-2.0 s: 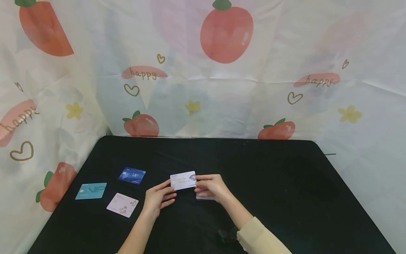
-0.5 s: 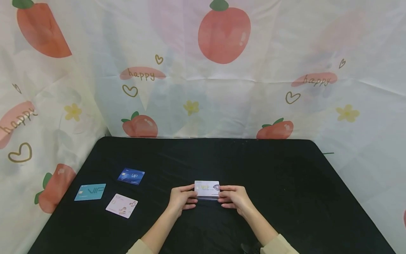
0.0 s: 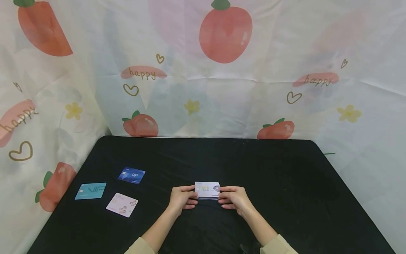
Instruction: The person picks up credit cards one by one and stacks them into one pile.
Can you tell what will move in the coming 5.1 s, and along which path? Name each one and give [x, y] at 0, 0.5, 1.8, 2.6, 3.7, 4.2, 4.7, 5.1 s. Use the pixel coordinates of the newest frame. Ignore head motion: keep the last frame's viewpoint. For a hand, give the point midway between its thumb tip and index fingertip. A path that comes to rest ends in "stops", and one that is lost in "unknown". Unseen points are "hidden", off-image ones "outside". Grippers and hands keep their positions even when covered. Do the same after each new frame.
left hand: [203, 189] [204, 190] [204, 192] [205, 192] [194, 187] [164, 185] [135, 188] [121, 192]
right hand: [226, 191] [226, 192] [226, 195] [226, 195] [229, 186] [210, 187] [187, 192] [172, 198]

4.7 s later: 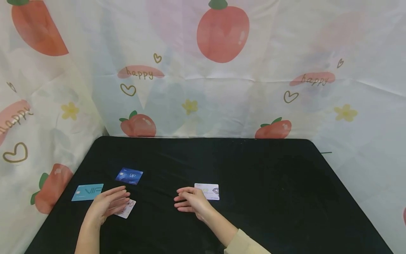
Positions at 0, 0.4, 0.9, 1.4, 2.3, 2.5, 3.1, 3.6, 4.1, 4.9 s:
pink patterned card: [127, 208] [127, 208] [127, 208] [127, 208] [123, 207] [123, 206] [123, 206] [123, 206] [124, 205] [130, 199]
left hand: [133, 189] [119, 192] [110, 196] [109, 198] [112, 203] [112, 203] [112, 206] [117, 208] [120, 208] [125, 202]
right hand: [185, 192] [171, 199] [160, 205] [152, 208] [147, 206] [147, 205] [147, 203] [148, 202] [149, 201] [153, 195]

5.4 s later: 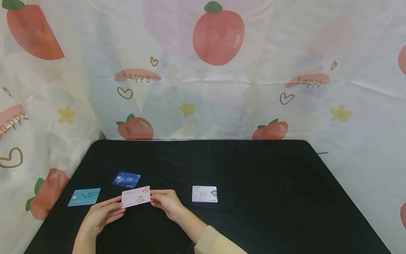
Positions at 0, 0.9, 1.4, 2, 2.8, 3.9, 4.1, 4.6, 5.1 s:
pink patterned card: [136, 197] [155, 187] [167, 184] [179, 185] [194, 187] [202, 193] stops
left hand: [131, 200] [150, 190] [162, 187] [174, 187] [189, 188] [198, 194] stops
right hand: [157, 193] [175, 185] [186, 182] [198, 185] [213, 187] [222, 193] stops

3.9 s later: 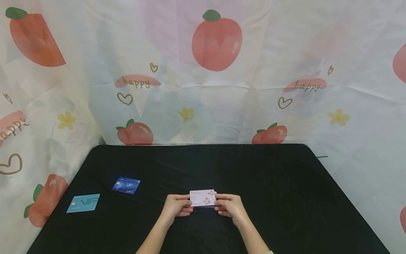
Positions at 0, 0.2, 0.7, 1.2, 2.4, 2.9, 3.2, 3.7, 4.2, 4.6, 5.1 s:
left hand: [198, 199] [199, 200] [200, 201] [201, 199] [202, 196] [202, 197] [201, 196] [201, 197] [201, 198] [201, 197] [190, 189]
right hand: [222, 198] [222, 198] [222, 199] [223, 199] [225, 199] [224, 201] [223, 201] [223, 201] [223, 202] [223, 201] [226, 189]

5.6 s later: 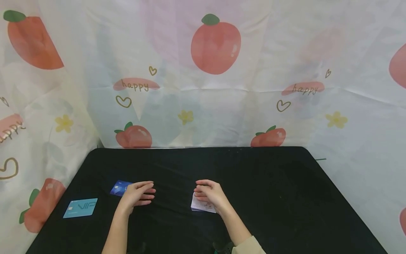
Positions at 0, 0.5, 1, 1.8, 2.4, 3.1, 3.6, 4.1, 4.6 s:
dark blue VIP card: [119, 188] [119, 188] [119, 188] [119, 188] [119, 188] [126, 187] [126, 188] [126, 190] [129, 191]
left hand: [160, 182] [139, 180] [122, 182] [110, 182] [112, 185] [115, 187] [120, 190] [122, 192] [125, 196]
right hand: [204, 183] [187, 184] [171, 189] [155, 189] [151, 187] [149, 187] [149, 187] [150, 187] [153, 187]

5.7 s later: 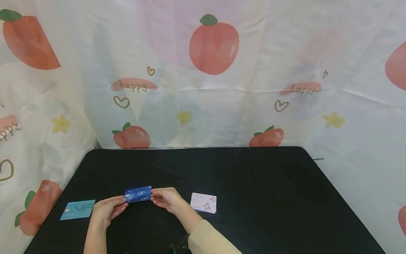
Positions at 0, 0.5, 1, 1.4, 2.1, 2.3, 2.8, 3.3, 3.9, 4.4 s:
dark blue VIP card: [138, 194] [146, 192] [158, 187] [169, 185] [184, 188] [188, 189] [197, 192] [202, 196] [204, 200] [203, 201]
left hand: [133, 197] [140, 194] [153, 189] [164, 187] [180, 189] [183, 189] [193, 192] [197, 195] [199, 198] [199, 199]
right hand: [159, 191] [165, 191] [178, 186] [188, 185] [204, 188] [208, 189] [216, 193] [220, 199] [221, 202] [221, 202]

